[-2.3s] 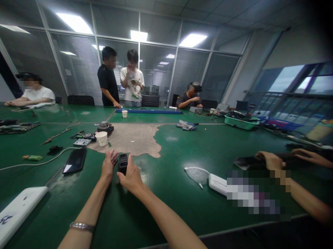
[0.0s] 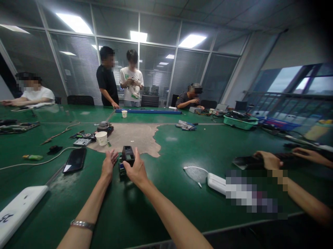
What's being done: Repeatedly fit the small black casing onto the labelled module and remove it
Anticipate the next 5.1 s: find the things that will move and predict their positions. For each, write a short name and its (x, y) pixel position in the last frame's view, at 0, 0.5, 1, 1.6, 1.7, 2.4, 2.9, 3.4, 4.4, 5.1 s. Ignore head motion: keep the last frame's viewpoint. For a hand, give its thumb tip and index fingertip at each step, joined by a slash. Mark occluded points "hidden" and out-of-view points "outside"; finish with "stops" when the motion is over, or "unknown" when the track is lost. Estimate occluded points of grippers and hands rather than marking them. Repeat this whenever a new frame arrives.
small black casing: (128, 155) (123, 163) (121, 165) (144, 153) (149, 155) (147, 161) (123, 158) (121, 164) (151, 156) (148, 159)
left hand: (107, 152)/(115, 149) (107, 152)/(115, 149) (107, 152)/(115, 149) (108, 152)/(115, 150) (108, 152)/(115, 150) (108, 152)/(115, 149) (99, 154)/(105, 149) (107, 157)/(107, 151) (113, 156)/(114, 152) (116, 154)/(118, 152)
right hand: (126, 163)/(138, 147) (119, 172)/(131, 153) (118, 173)/(131, 155) (142, 160)/(153, 147) (147, 162)/(158, 150) (145, 167)/(156, 153) (120, 165)/(132, 149) (117, 174)/(129, 156) (150, 162)/(155, 151) (147, 166)/(153, 154)

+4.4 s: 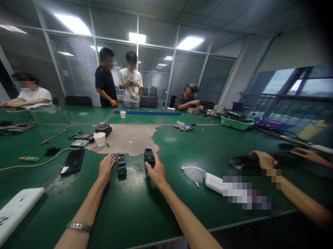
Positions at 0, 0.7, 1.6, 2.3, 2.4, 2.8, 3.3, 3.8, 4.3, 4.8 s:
small black casing: (149, 157) (147, 160) (122, 158) (123, 158) (125, 152) (149, 157) (149, 159) (147, 157) (124, 156) (122, 162)
left hand: (112, 157)/(113, 153) (114, 155)/(116, 152) (103, 155)/(108, 153) (107, 155)/(111, 154) stops
right hand: (148, 162)/(153, 152) (146, 167)/(152, 155) (119, 166)/(130, 151) (120, 165)/(129, 153) (123, 160)/(132, 149) (148, 163)/(154, 152) (146, 168)/(155, 156) (146, 163)/(155, 153) (121, 164)/(132, 149) (119, 170)/(130, 154)

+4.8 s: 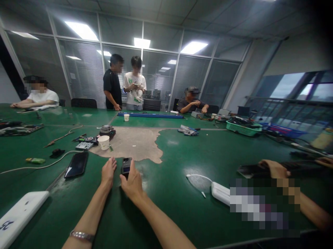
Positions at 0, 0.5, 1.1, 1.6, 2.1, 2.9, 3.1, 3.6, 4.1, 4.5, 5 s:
small black casing: (126, 167) (126, 167) (146, 156) (152, 165) (150, 162) (126, 164) (127, 165) (126, 167) (127, 164) (152, 159) (154, 166)
right hand: (123, 176)/(134, 159) (123, 178)/(134, 161) (145, 164)/(156, 152) (150, 174)/(162, 160) (147, 170)/(159, 156) (122, 176)/(134, 158) (122, 178)/(134, 161) (122, 175)/(132, 161) (123, 172)/(133, 159) (149, 165)/(156, 154) (151, 174)/(160, 162)

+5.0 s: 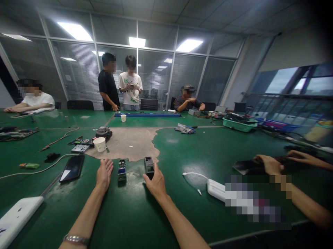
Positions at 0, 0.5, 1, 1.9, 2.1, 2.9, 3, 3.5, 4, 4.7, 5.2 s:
small black casing: (149, 166) (141, 158) (122, 163) (130, 155) (147, 158) (149, 166) (145, 165) (123, 163) (122, 169) (138, 156) (148, 166)
right hand: (147, 175)/(156, 162) (138, 167)/(147, 154) (118, 170)/(130, 156) (128, 164)/(140, 151) (145, 165)/(155, 154) (147, 173)/(156, 160) (143, 171)/(153, 159) (119, 170)/(131, 155) (119, 179)/(131, 161) (135, 165)/(147, 152) (145, 175)/(155, 161)

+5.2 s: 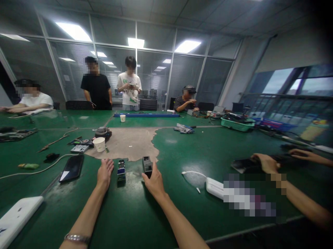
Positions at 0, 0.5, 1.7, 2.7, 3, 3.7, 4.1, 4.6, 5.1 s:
small black casing: (147, 165) (138, 160) (121, 169) (146, 166) (146, 167) (122, 163) (121, 169) (121, 167) (145, 161)
right hand: (145, 174)/(155, 160) (136, 166)/(146, 154) (116, 179)/(130, 161) (144, 174)/(155, 160) (143, 175)/(155, 161) (120, 169)/(132, 154) (118, 179)/(130, 160) (118, 176)/(131, 159) (143, 168)/(153, 155)

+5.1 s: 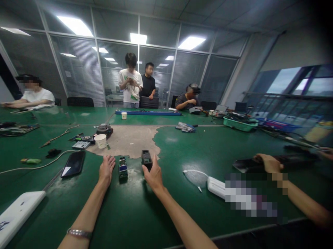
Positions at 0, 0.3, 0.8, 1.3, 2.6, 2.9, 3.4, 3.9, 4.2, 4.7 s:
small black casing: (147, 159) (148, 163) (146, 163) (124, 159) (126, 156) (143, 160) (146, 163) (126, 158) (123, 161) (123, 166)
left hand: (105, 157)/(111, 155) (105, 157)/(111, 155) (105, 157)/(111, 155) (104, 157)/(111, 155) (111, 155)/(117, 153) (112, 155)/(117, 153) (110, 156)/(116, 154) (107, 156)/(112, 154) stops
right hand: (145, 166)/(156, 153) (146, 171)/(155, 158) (144, 169)/(153, 157) (122, 167)/(133, 150) (124, 164)/(138, 150) (142, 165)/(153, 153) (144, 171)/(156, 158) (124, 166)/(137, 152) (120, 168)/(133, 153) (119, 175)/(133, 158)

